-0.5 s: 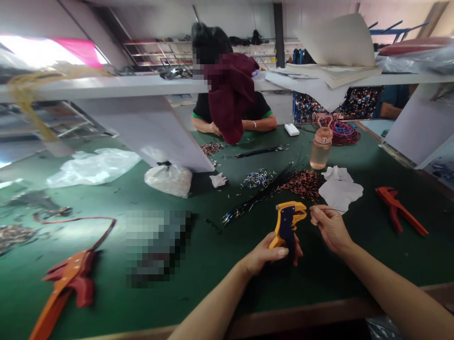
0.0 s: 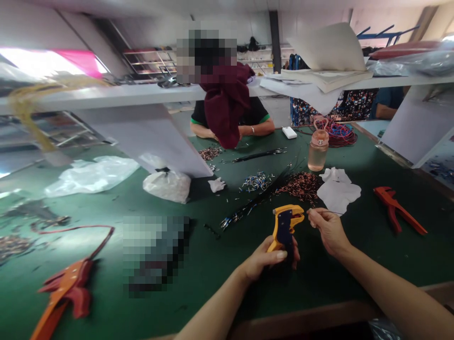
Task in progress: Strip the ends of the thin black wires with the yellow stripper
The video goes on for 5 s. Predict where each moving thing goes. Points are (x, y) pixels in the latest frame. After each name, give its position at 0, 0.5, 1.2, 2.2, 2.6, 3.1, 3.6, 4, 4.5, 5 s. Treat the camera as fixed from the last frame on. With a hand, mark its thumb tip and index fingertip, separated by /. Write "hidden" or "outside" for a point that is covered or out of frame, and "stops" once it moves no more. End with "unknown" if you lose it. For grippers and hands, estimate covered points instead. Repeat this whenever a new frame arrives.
yellow and navy wire stripper: (284, 229) (281, 230) (265, 215) (268, 215) (274, 216) (281, 222) (281, 222) (281, 223) (271, 219) (275, 220)
thin black wire: (335, 213) (334, 214) (332, 213) (327, 225) (331, 225) (331, 237) (334, 238) (334, 237) (327, 224) (325, 224)
left hand: (283, 258)/(295, 248) (284, 256)/(291, 249) (272, 237)/(285, 226) (275, 240)/(286, 221) (280, 242)/(292, 226) (285, 249)/(296, 235) (290, 246)/(294, 239) (291, 241)/(287, 244) (279, 244)/(288, 229) (282, 247)/(291, 230)
right hand: (308, 210)/(308, 216) (307, 212)/(310, 221) (306, 211)/(309, 219) (296, 228)/(294, 230) (302, 221)/(299, 225) (297, 227)/(295, 233) (296, 228)/(294, 234) (296, 227)/(294, 234) stops

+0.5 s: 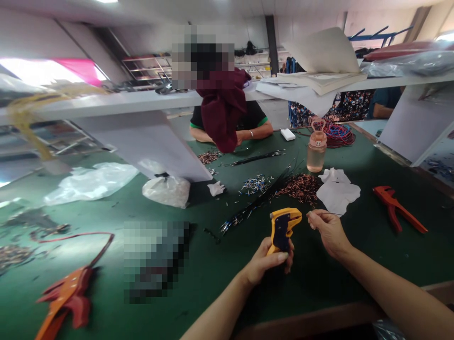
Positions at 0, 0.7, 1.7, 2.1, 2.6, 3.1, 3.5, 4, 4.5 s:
yellow and navy wire stripper: (281, 232) (264, 218) (268, 218) (274, 219) (280, 225) (281, 224) (281, 225) (270, 221) (275, 222)
thin black wire: (333, 214) (331, 214) (326, 226) (330, 225) (331, 238) (334, 238) (333, 238) (327, 225) (325, 225)
left hand: (285, 259)/(291, 251) (272, 240)/(285, 228) (275, 243)/(285, 223) (280, 245)/(292, 228) (284, 252)/(296, 237) (290, 248)/(294, 241) (291, 243)/(287, 246) (279, 246)/(288, 231) (282, 249)/(291, 232)
right hand: (307, 213)/(309, 222) (305, 213)/(309, 220) (295, 230)/(294, 232) (302, 222)/(299, 226) (296, 229)/(295, 235) (295, 229)/(294, 236) (296, 229)/(294, 236) stops

